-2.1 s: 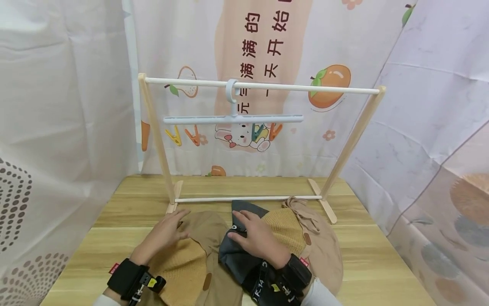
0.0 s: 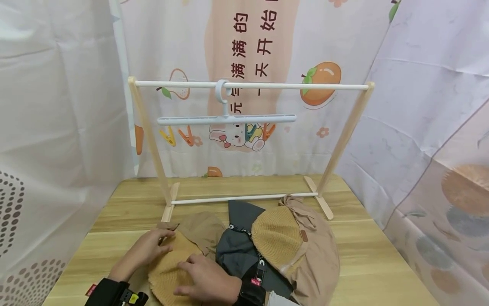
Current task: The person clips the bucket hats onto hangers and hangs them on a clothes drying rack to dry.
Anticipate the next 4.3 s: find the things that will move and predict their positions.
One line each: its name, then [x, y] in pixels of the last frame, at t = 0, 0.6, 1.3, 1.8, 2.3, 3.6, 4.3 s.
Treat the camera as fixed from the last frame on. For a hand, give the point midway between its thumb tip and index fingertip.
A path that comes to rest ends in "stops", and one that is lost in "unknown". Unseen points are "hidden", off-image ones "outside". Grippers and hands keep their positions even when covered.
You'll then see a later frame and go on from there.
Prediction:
left hand: [176, 243] [179, 249] [180, 256] [180, 258] [181, 258] [175, 251] [174, 249]
right hand: [176, 284] [176, 299] outside outside outside [177, 301] [181, 291]

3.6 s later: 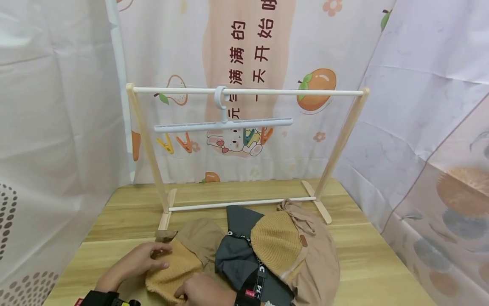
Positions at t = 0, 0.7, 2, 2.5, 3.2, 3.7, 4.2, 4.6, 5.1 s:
straw bucket hat with khaki brim: [177, 268] [177, 262] [178, 254] [180, 252] [182, 250] [183, 249] [185, 247] stops
left hand: [174, 259] [172, 257] [159, 249] [166, 249] [167, 244] [171, 242] [174, 234] [177, 229] [174, 224]
right hand: outside [180, 300] [184, 276] [185, 273] [188, 272] [188, 272] [187, 273] [190, 269] [192, 259]

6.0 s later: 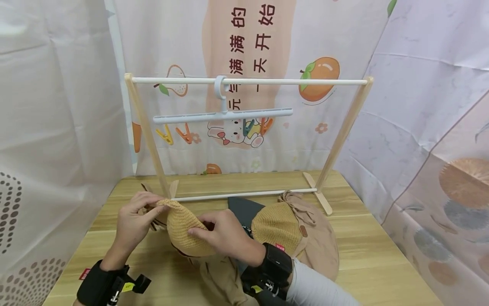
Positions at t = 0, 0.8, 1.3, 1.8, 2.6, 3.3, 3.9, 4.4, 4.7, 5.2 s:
straw bucket hat with khaki brim: [187, 231] [189, 221] [192, 217] [196, 211] [213, 195] [219, 191] [230, 184] [239, 181] [242, 180] [249, 176]
left hand: [168, 206] [169, 196] [170, 191] [177, 186] [196, 173] [204, 169] [217, 162] [225, 158] [229, 158] [236, 152]
right hand: [192, 234] [200, 220] [204, 215] [205, 205] [221, 184] [229, 177] [240, 168] [248, 164] [252, 162] [260, 159]

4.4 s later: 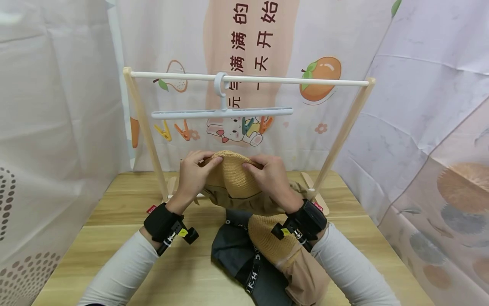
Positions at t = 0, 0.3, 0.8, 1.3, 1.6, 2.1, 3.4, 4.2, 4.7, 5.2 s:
straw bucket hat with khaki brim: [238, 180] [241, 179] [248, 176] [257, 173] [260, 172] [266, 168] [270, 173] [267, 173] stops
left hand: [224, 157] [228, 157] [235, 151] [245, 144] [250, 144] [258, 138] [265, 122] [272, 123] [271, 123] [277, 128]
right hand: [247, 164] [252, 162] [259, 159] [267, 155] [271, 154] [277, 154] [280, 159] [280, 159] [280, 157] [275, 161]

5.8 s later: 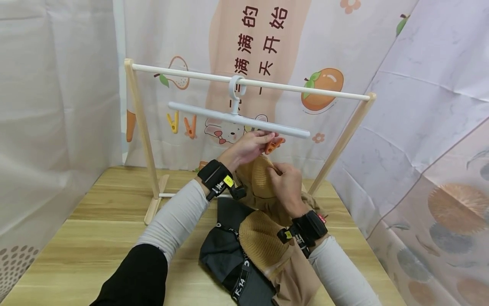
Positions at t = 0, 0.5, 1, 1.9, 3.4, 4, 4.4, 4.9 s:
straw bucket hat with khaki brim: [261, 180] [258, 179] [255, 175] [260, 168] [248, 162] [243, 161] stops
light blue hanger with colored clips: [235, 119] [229, 117] [225, 117] [221, 116] [228, 117] stops
left hand: [282, 135] [274, 131] [271, 131] [265, 131] [253, 149] [244, 151] [239, 156] [235, 162]
right hand: [273, 166] [270, 167] [266, 157] [272, 155] [273, 161] [262, 174] stops

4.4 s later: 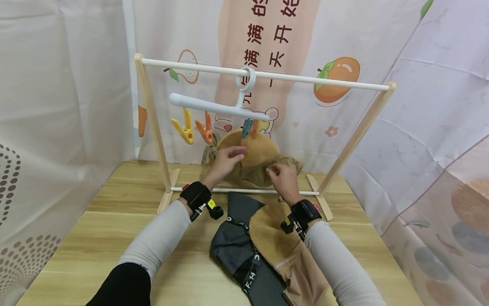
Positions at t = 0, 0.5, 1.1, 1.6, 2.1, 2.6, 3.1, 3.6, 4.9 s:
left hand: [249, 151] [245, 158] [239, 163] [237, 168] [233, 177] [231, 184] [228, 186] [225, 192] [227, 221]
right hand: [272, 169] [269, 169] [268, 172] [263, 180] [261, 191] [256, 202] [253, 208] [247, 217] [238, 247]

